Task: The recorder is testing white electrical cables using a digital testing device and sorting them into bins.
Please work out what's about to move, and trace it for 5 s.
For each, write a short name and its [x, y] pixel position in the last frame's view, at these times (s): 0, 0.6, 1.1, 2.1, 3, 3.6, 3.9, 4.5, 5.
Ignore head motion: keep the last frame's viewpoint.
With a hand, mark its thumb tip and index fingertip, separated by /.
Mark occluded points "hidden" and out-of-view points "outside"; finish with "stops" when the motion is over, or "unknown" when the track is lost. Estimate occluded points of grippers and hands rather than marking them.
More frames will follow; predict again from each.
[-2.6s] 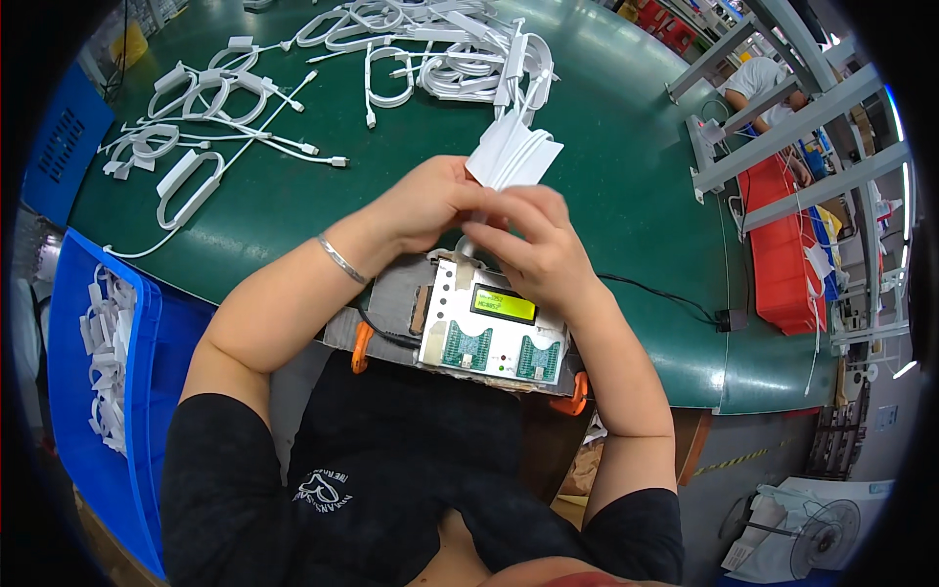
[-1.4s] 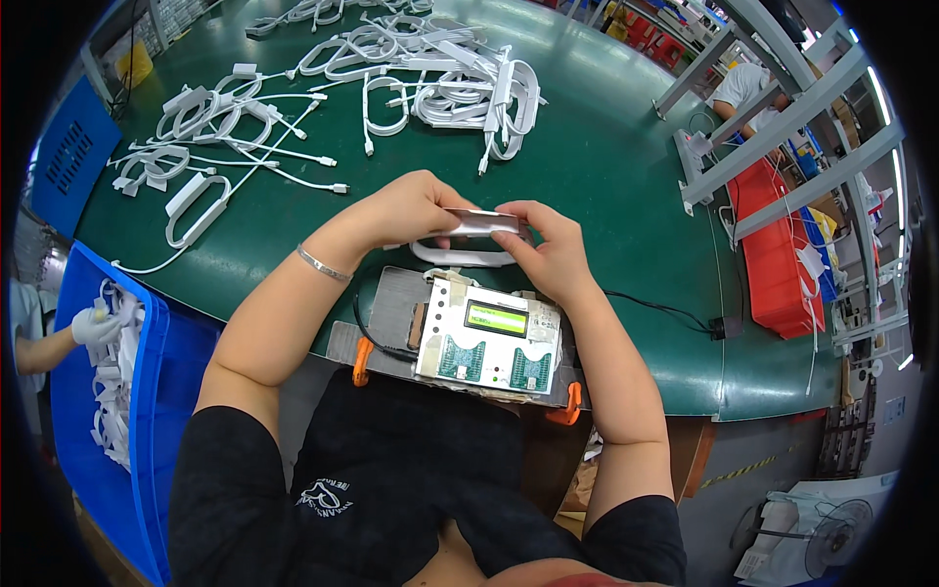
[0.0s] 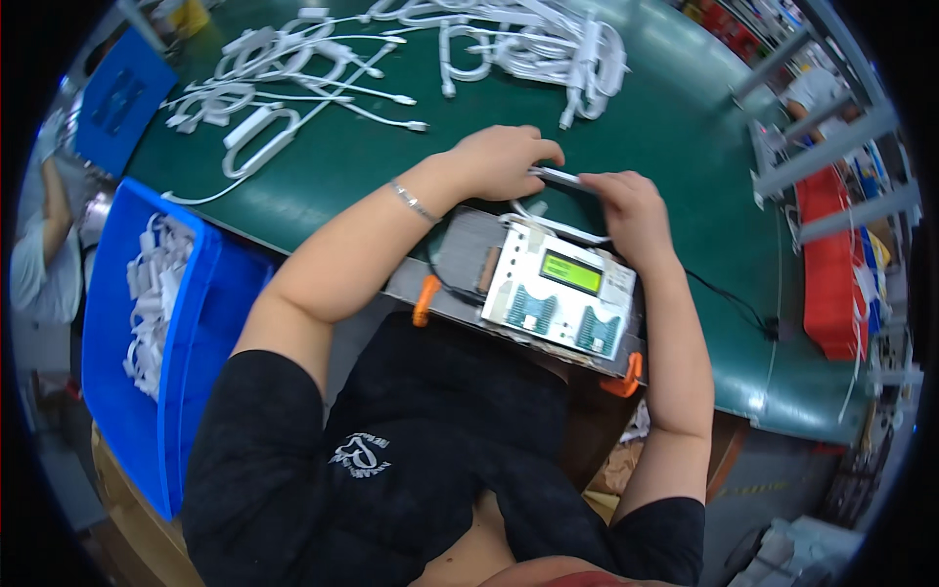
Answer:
white coiled cable with paper sleeve: [260, 141] [256, 141] [348, 136] [502, 392] [505, 383] [493, 388] [488, 394] [595, 232] [532, 198]
left hand: [538, 178]/[549, 168] [235, 168]/[217, 158] [286, 170]/[291, 180] [443, 390]/[443, 370] [495, 356]/[499, 349] [507, 340]/[501, 331] [466, 366]/[474, 361] [575, 226]/[606, 147] [544, 160]/[557, 136]
right hand: [606, 191]/[591, 175] [635, 167]/[641, 136] [595, 253]/[564, 241] [590, 363]/[569, 391] [593, 357]/[561, 383] [591, 356]/[562, 377] [583, 422]/[569, 434] [845, 261]/[835, 229] [693, 164]/[669, 153]

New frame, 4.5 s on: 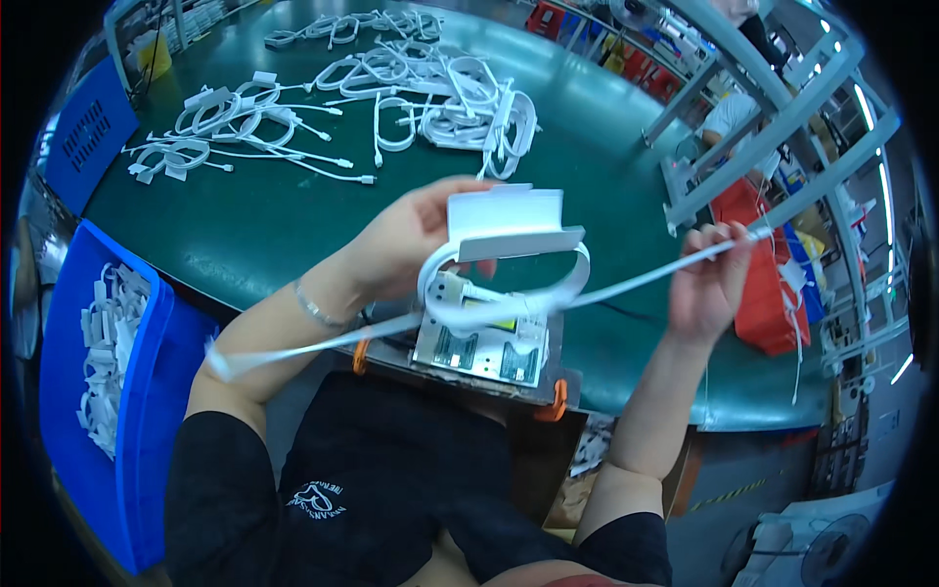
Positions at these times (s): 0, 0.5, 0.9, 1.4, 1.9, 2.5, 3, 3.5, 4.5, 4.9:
white coiled cable with paper sleeve: [505, 264] [455, 248] [495, 219] [534, 174] [518, 198] [514, 221] [501, 231] [519, 222] [482, 231] [486, 251]
left hand: [485, 260]/[511, 193] [466, 213]/[477, 190] [476, 244]/[479, 243] [453, 160]/[463, 155] [468, 170]/[473, 179] [486, 213]/[494, 225] [466, 222]/[469, 235] [498, 253]/[507, 253] [465, 238]/[480, 240] [475, 230]/[489, 224]
right hand: [751, 249]/[736, 224] [601, 200]/[579, 194] [556, 217]/[540, 207] [601, 204]/[579, 189] [579, 209]/[556, 199] [573, 216]/[553, 215] [551, 237]/[542, 221] [547, 242]/[545, 227] [512, 243]/[492, 219] [509, 240]/[507, 224]

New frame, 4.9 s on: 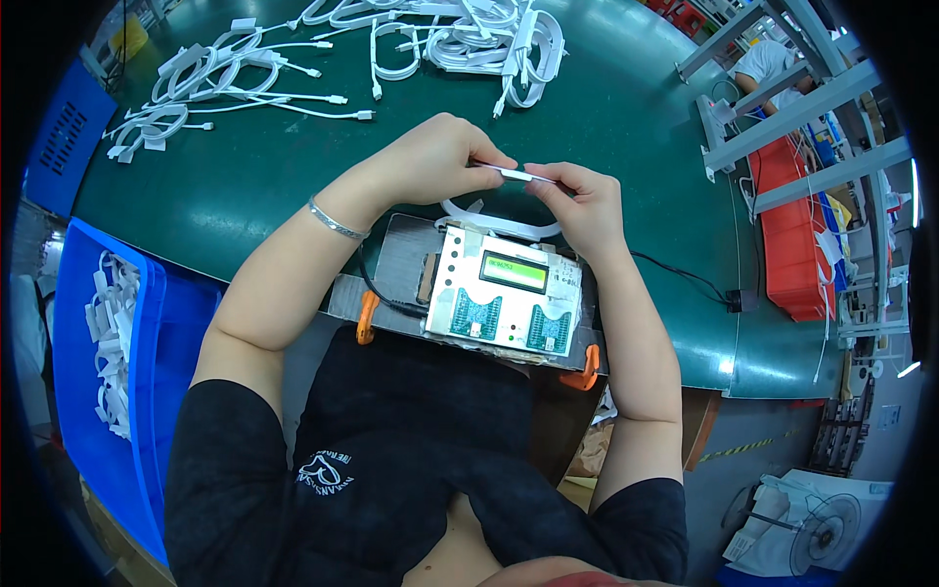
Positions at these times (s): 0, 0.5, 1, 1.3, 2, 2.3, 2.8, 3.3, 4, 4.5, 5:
white coiled cable with paper sleeve: [506, 201] [502, 207] [500, 194] [482, 24] hidden hidden hidden hidden hidden hidden hidden
white coiled cable with paper sleeve: hidden hidden hidden hidden [205, 196] [279, 239] [407, 393] [436, 402] [437, 396] [438, 392] [477, 115]
left hand: [493, 176]/[510, 168] [495, 174]/[493, 171] [467, 163]/[467, 154] [352, 50]/[345, 31] [370, 190]/[368, 186] [275, 213]/[262, 198] [346, 249]/[348, 238] [445, 368]/[436, 358] [455, 350]/[445, 343] [430, 406]/[417, 393] [442, 121]/[481, 84]
right hand: [532, 186]/[530, 167] [525, 182]/[521, 175] [548, 177]/[538, 158] [576, 163]/[585, 129] [522, 246]/[512, 192] [538, 439]/[535, 429] [557, 365]/[544, 387] [550, 360]/[537, 384] [548, 353]/[528, 377] [494, 419]/[497, 430] [792, 218]/[779, 198]

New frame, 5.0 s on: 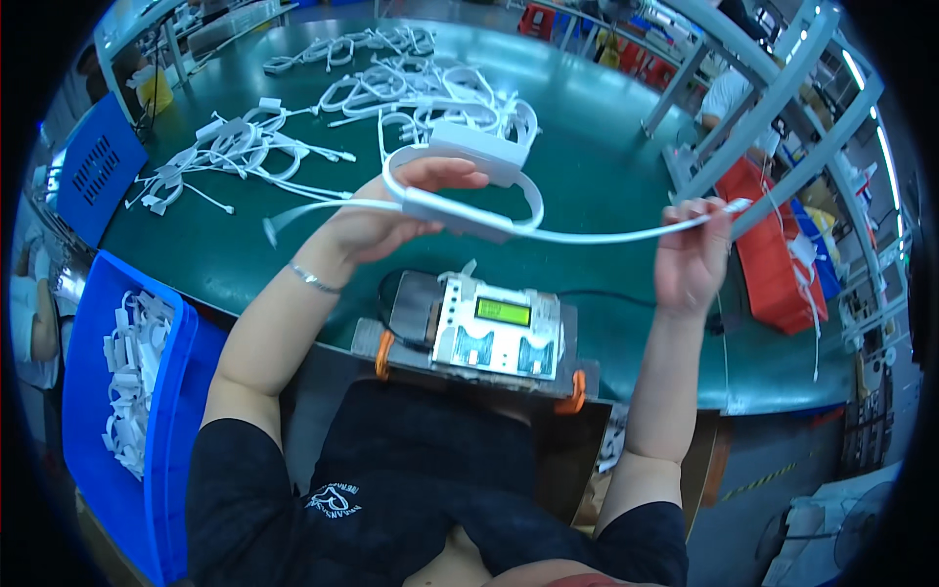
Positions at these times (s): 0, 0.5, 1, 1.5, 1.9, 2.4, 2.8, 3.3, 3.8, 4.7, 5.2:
white coiled cable with paper sleeve: [464, 182] [486, 197] [515, 194] [510, 225] [516, 231] [506, 211] [492, 236] [491, 238] [492, 251] [492, 263] [495, 255]
left hand: [439, 188]/[466, 159] [478, 248]/[502, 231] [449, 171]/[453, 174] [466, 214]/[491, 205] [491, 258]/[498, 257] [501, 233]/[510, 231] [468, 247]/[472, 249] [471, 248]/[482, 250] [484, 225]/[487, 219] [488, 238]/[487, 236] [469, 235]/[480, 219]
right hand: [727, 216]/[712, 203] [544, 218]/[513, 216] [576, 210]/[554, 197] [566, 223]/[541, 219] [595, 194]/[596, 190] [494, 280]/[485, 268] [515, 244]/[506, 233] [508, 254]/[490, 234] [517, 231]/[516, 227] [512, 242]/[509, 238] [528, 243]/[512, 234]

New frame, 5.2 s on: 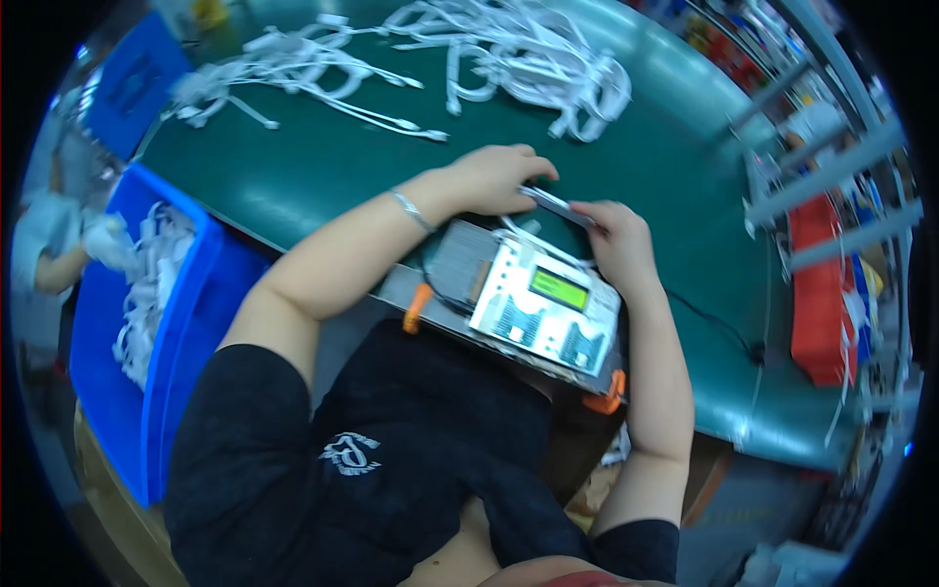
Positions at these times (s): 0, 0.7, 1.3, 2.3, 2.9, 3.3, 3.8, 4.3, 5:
white coiled cable with paper sleeve: hidden [297, 63] [358, 206] [482, 387] [495, 394] [496, 395] [492, 405] [554, 111] [545, 159]
left hand: [530, 197]/[545, 181] [372, 72]/[366, 73] [369, 234]/[351, 206] [413, 351]/[418, 299] [489, 368]/[488, 353] [495, 357]/[486, 344] [467, 404]/[466, 395] [246, 143]/[304, 122] [541, 153]/[552, 166]
right hand: [593, 220]/[578, 206] [612, 203]/[618, 174] [565, 383]/[557, 369] [578, 375]/[554, 403] [579, 369]/[550, 398] [576, 370]/[547, 395] [522, 414]/[515, 434] [847, 371]/[846, 347] [605, 214]/[587, 201]

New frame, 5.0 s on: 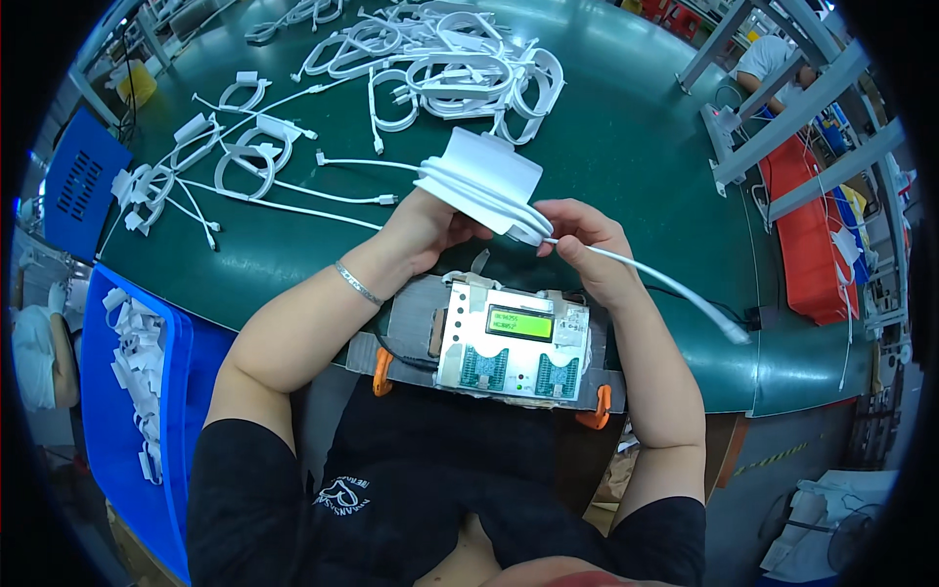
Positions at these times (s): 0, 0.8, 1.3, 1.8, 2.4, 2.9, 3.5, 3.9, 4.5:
white coiled cable with paper sleeve: [481, 183] [520, 203] [540, 223] [518, 194] [501, 231] [505, 238] [508, 252] [510, 249] hidden
left hand: [477, 177]/[492, 186] [443, 180]/[470, 171] [507, 257]/[517, 254] [514, 229]/[524, 216] [480, 252]/[487, 250] [489, 223]/[499, 216] [496, 224]/[491, 223] [490, 230]/[496, 224] [343, 143]/[346, 126]
right hand: [555, 231]/[534, 219] [603, 206]/[573, 206] [631, 177]/[633, 174] [499, 289]/[490, 278] [532, 241]/[518, 231] [533, 232]/[533, 216] [528, 227]/[524, 222] [534, 241]/[522, 224] [591, 200]/[610, 161]

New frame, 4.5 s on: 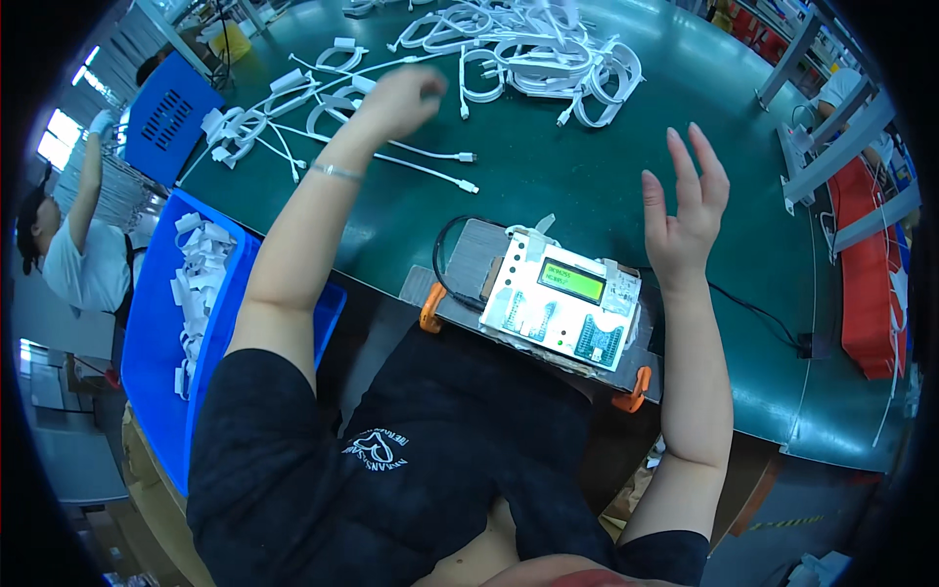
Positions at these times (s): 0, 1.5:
white coiled cable with paper sleeve: [337, 112] [474, 376]
left hand: [434, 103]/[438, 89] [507, 240]/[513, 238]
right hand: [654, 174]/[671, 136] [593, 376]/[570, 397]

